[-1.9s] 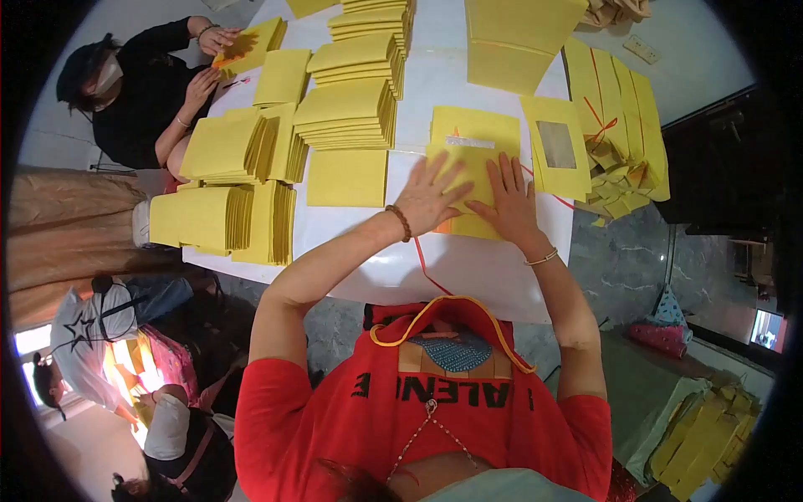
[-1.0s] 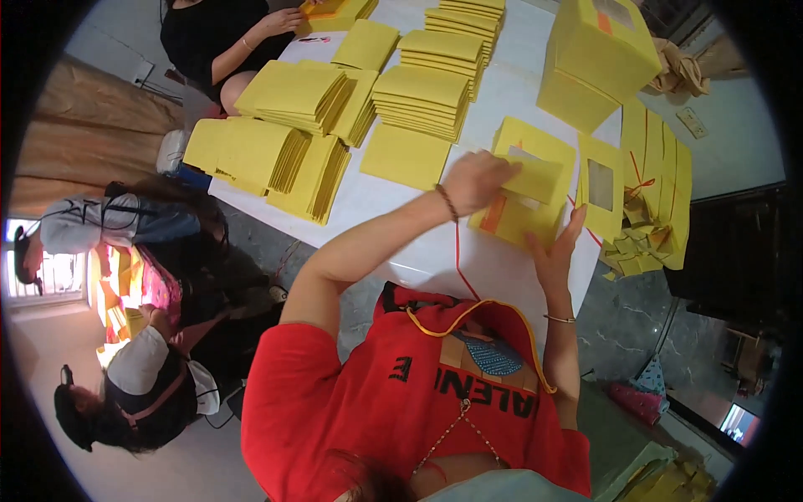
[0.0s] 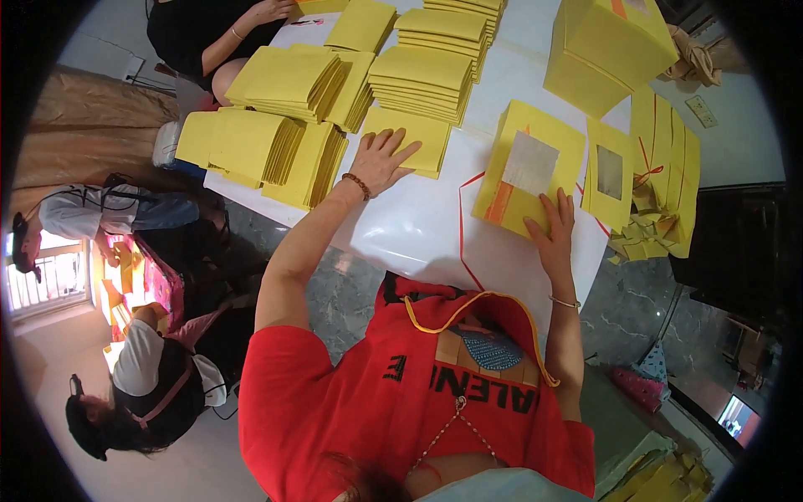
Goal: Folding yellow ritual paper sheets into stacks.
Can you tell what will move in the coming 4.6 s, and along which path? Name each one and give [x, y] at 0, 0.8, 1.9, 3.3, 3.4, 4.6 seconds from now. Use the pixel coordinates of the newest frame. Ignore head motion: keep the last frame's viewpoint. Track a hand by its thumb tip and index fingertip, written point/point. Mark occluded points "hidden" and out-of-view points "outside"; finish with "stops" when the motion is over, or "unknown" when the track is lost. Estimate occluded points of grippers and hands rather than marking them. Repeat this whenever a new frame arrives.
yellow ritual paper sheets: [531, 171] [531, 171] [552, 176] [546, 171] [547, 172] [539, 178]
left hand: [407, 168]/[417, 142] [403, 175]/[419, 156] [491, 194]/[490, 191] [483, 180]/[501, 172] [481, 181]/[501, 173] [487, 174]/[484, 178]
right hand: [529, 222]/[542, 197] [527, 222]/[540, 197] [536, 234]/[540, 214] [551, 216]/[555, 202] [554, 216]/[558, 201] [546, 214]/[552, 202]

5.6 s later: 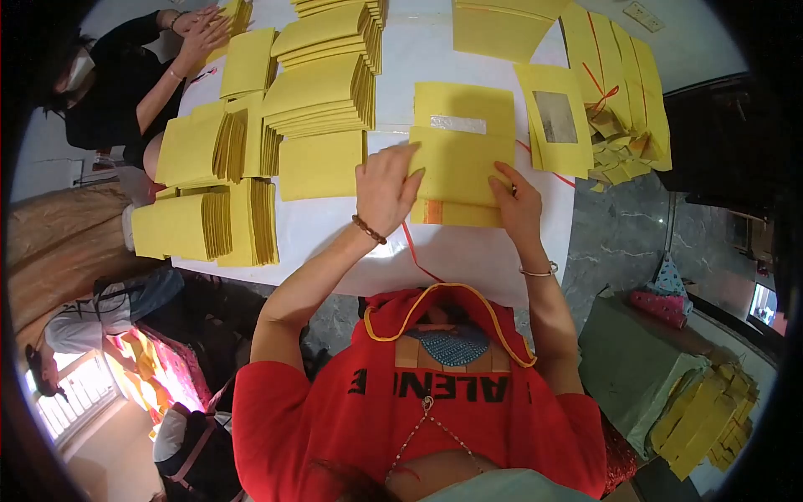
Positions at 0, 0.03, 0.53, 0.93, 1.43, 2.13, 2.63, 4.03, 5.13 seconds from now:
yellow ritual paper sheets: [462, 167] [462, 167] [461, 167] [460, 168] [459, 165] [461, 166] [454, 165] [324, 165] [321, 166]
left hand: [419, 175]/[414, 147] [420, 173]/[417, 142] [465, 229]/[479, 186] [463, 233]/[478, 192] [428, 171]/[439, 143] [432, 199]/[440, 161] [437, 197]/[454, 169] [324, 186]/[329, 155] [384, 199]/[389, 174]
right hand: [493, 181]/[497, 166] [493, 180]/[496, 166] [493, 181]/[497, 165] [493, 183]/[504, 162] [446, 189]/[456, 155] [465, 188]/[488, 143] [466, 193]/[493, 140] [490, 176]/[491, 155] [478, 196]/[486, 174]

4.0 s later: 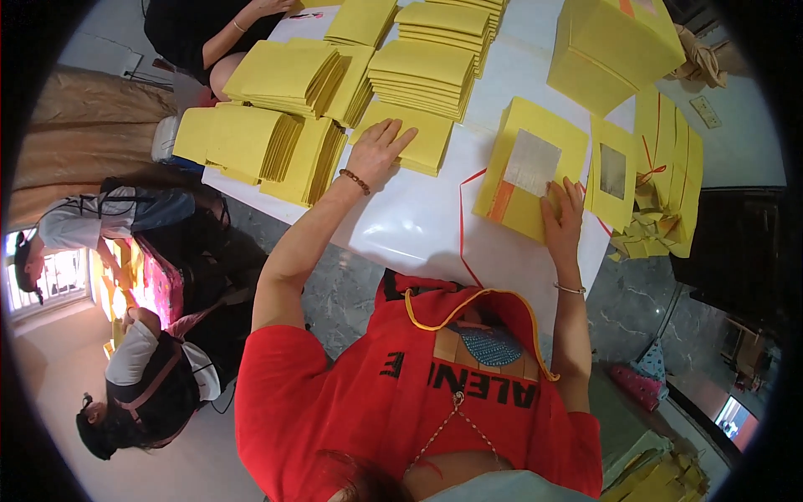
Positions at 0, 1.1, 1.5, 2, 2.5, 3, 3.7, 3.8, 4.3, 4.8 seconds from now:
yellow ritual paper sheets: [532, 169] [532, 169] [531, 170] [535, 164] [537, 164] [534, 163] [527, 183] stops
left hand: [394, 157]/[413, 130] [454, 187]/[468, 165] [487, 208]/[490, 200] [489, 190]/[487, 189] [488, 189]/[485, 188] [486, 183]/[501, 169] [488, 186]/[484, 186] [490, 173]/[485, 180] [491, 172]/[485, 141] [492, 173]/[496, 150]
right hand: [547, 202]/[554, 185] [533, 215]/[545, 198] [549, 210]/[546, 205] [572, 206]/[549, 206] [574, 209]/[552, 203] [548, 214]/[556, 190] [551, 220]/[551, 210] [556, 209]/[562, 196] [552, 206]/[557, 192] [549, 201]/[558, 190]

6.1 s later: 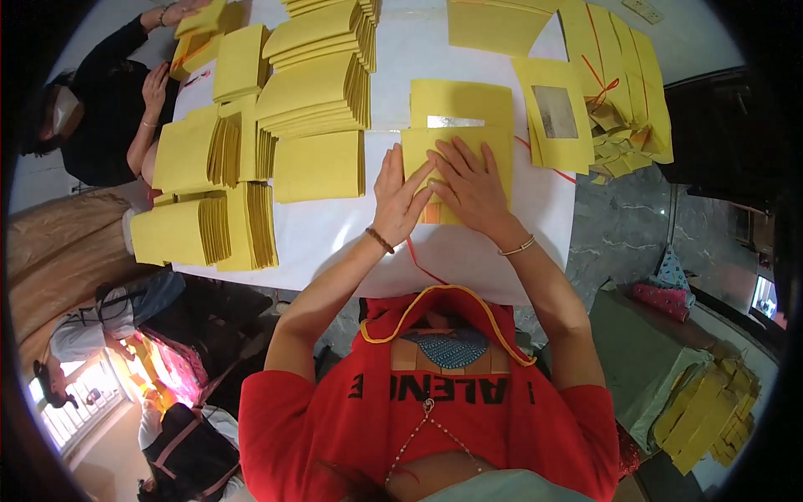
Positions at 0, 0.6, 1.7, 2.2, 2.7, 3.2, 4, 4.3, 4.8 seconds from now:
yellow ritual paper sheets: [457, 164] [457, 164] [331, 165] [320, 165] [323, 164] [325, 163] [316, 165] stops
left hand: [426, 186]/[428, 157] [426, 190]/[427, 160] [326, 182]/[326, 149] [317, 183]/[317, 158] [342, 193]/[321, 160] [334, 174]/[316, 142] [426, 218]/[433, 198] [425, 197]/[422, 190] [423, 192]/[419, 191]
right hand: [437, 185]/[438, 150] [459, 197]/[466, 149] [498, 197]/[502, 171] [493, 195]/[491, 176] [493, 196]/[492, 177] [492, 201]/[495, 180] [479, 208]/[482, 179] [489, 216]/[485, 180] [489, 215]/[487, 176]

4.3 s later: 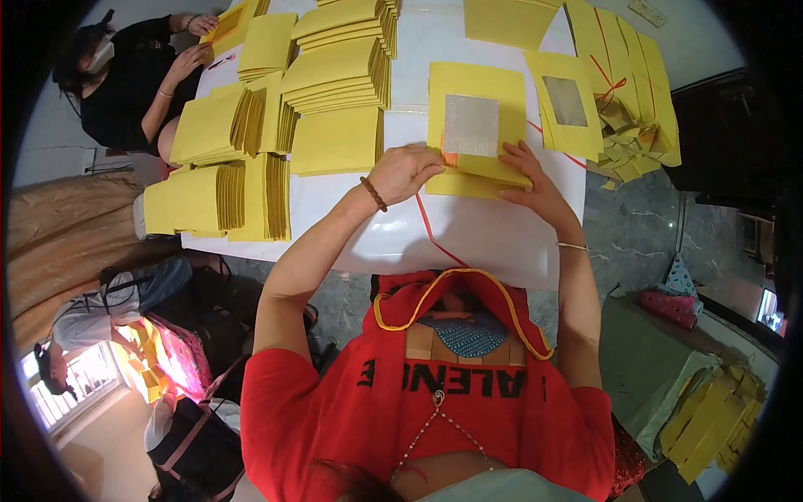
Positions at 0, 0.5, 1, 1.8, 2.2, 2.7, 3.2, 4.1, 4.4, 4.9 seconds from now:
yellow ritual paper sheets: [477, 125] [477, 125] [477, 123] [478, 125] [480, 129] [478, 157] [475, 150] stops
left hand: [441, 171]/[438, 166] [440, 167]/[435, 167] [436, 166]/[433, 167] [440, 168]/[441, 164] [424, 153]/[444, 137] [427, 174]/[431, 173] [431, 154]/[431, 154] [455, 174]/[462, 141] [480, 209]/[494, 169] [476, 207]/[486, 171]
right hand: [503, 194]/[499, 160] [503, 194]/[501, 156] [505, 201]/[504, 153] [507, 180]/[502, 163] [515, 173]/[512, 150] [509, 185]/[507, 172] [512, 166]/[517, 152] [511, 163]/[512, 160] [510, 164]/[511, 161] [462, 171]/[467, 137]

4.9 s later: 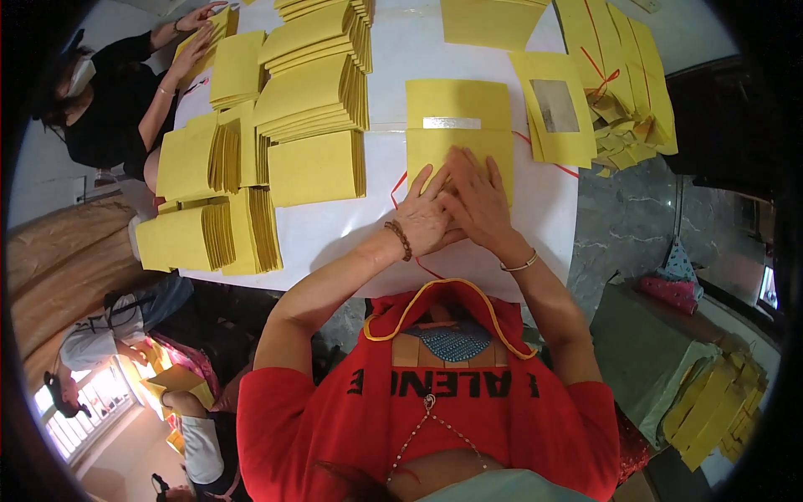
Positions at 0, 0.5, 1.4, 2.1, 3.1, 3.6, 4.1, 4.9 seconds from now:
yellow ritual paper sheets: [459, 166] [458, 163] [461, 165] [375, 166] [321, 166] [321, 168] [320, 169] [311, 171]
left hand: [463, 227]/[472, 189] [438, 193]/[438, 154] [446, 193]/[449, 156] [370, 181]/[374, 150] [336, 198]/[336, 165] [340, 199]/[332, 168] [338, 197]/[331, 165] [425, 225]/[433, 194]
right hand: [445, 195]/[448, 158] [442, 191]/[443, 157] [477, 189]/[490, 148] [533, 173]/[546, 143] unknown

